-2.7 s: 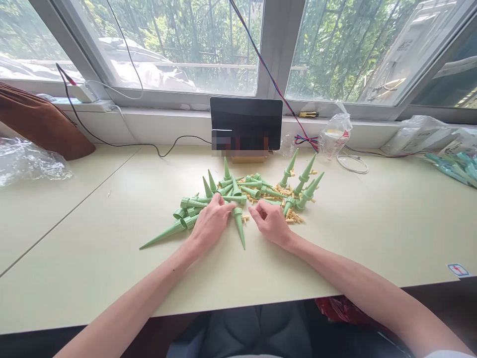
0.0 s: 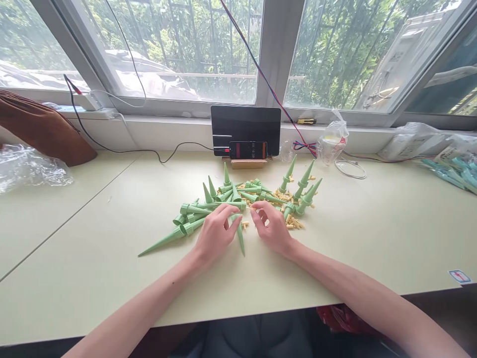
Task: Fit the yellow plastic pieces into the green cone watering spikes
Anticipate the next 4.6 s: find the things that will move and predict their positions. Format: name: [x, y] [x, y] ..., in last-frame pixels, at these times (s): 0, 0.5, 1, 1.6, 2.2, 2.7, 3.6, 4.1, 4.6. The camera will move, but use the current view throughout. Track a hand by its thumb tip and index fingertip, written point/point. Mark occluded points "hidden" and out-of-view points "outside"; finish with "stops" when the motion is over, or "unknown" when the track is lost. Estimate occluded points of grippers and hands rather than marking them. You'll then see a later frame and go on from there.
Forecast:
small yellow plastic piece: [251, 209] [250, 208] [253, 207] [252, 209] [249, 213] [247, 215] stops
right hand: [253, 212]/[251, 211] [252, 212]/[249, 212] [254, 210]/[251, 209] [253, 211]/[251, 210] [250, 215]/[247, 213] [247, 217]/[246, 215] [246, 218]/[245, 217] [246, 218]/[246, 217] [247, 216]/[247, 221]

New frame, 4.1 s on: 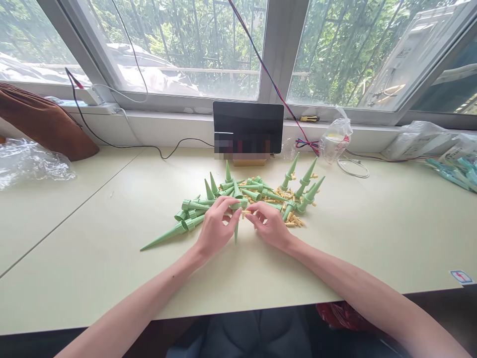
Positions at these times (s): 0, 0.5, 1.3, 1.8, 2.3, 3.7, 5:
right hand: [247, 215]/[247, 214] [248, 213]/[248, 218] [248, 214]/[252, 224] [246, 215]/[251, 227] [247, 217]/[254, 231] [247, 215]/[249, 222] [248, 214]/[251, 224]

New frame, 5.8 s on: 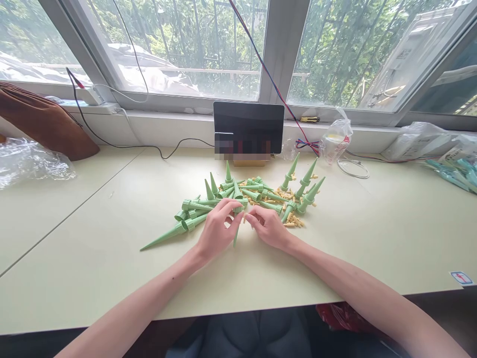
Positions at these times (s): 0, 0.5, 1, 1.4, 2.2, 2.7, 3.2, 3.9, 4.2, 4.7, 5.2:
green cone watering spike: [236, 231] [236, 229] [236, 228] [237, 227] [237, 229] [239, 220] stops
left hand: [243, 214]/[244, 210] [242, 213]/[244, 210] [242, 214]/[245, 212] [242, 214]/[244, 211] [243, 214]/[245, 212] [244, 217]/[248, 207] [248, 222]/[250, 208] stops
right hand: [246, 216]/[250, 223] [245, 218]/[247, 220] [246, 215]/[250, 225] [245, 216]/[252, 226] [246, 214]/[253, 231] [247, 214]/[251, 227] [249, 212]/[259, 230] [247, 216]/[259, 225] stops

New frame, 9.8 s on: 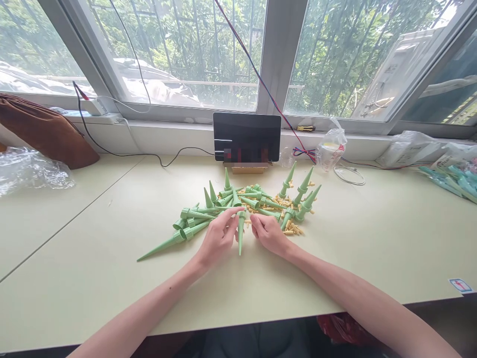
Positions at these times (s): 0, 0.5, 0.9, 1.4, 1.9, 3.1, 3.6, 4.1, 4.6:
green cone watering spike: [241, 230] [240, 227] [243, 230] [246, 232] [251, 230] [278, 191] stops
left hand: [240, 220]/[246, 210] [245, 227]/[251, 223] [248, 232]/[246, 230] [248, 236]/[248, 234] [251, 241]/[251, 233] [246, 238]/[247, 246] [246, 238]/[247, 246] [245, 238]/[247, 246] [238, 234]/[252, 232]
right hand: [251, 215]/[257, 234] [251, 216]/[260, 233] [249, 231]/[245, 227] [248, 231]/[245, 230] [257, 224]/[256, 228] [278, 190]/[274, 192] [279, 188]/[277, 194] [275, 193]/[273, 186] [263, 213]/[260, 212]

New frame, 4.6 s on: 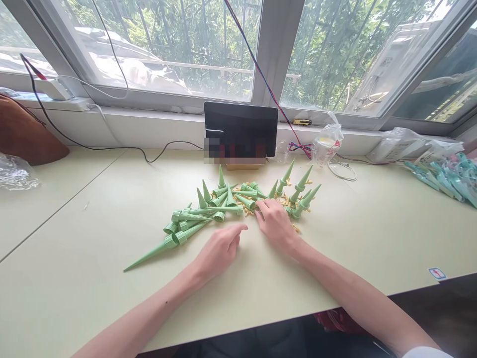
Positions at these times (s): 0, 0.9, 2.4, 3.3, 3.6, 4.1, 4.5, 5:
green cone watering spike: [263, 213] [256, 209] [238, 220] [235, 220] [235, 220] [233, 220] stops
left hand: [234, 235]/[248, 231] [243, 235]/[248, 237] [239, 228]/[233, 234] [234, 222]/[238, 217] [234, 223]/[239, 217] [235, 222]/[239, 219] [235, 219]/[237, 218] [236, 218]/[236, 220]
right hand: [259, 212]/[256, 210] [255, 216]/[252, 218] [249, 219]/[244, 215] [251, 218]/[248, 219] [249, 220]/[249, 221] [248, 222]/[247, 222] [245, 225]/[246, 226] [244, 228]/[244, 228]

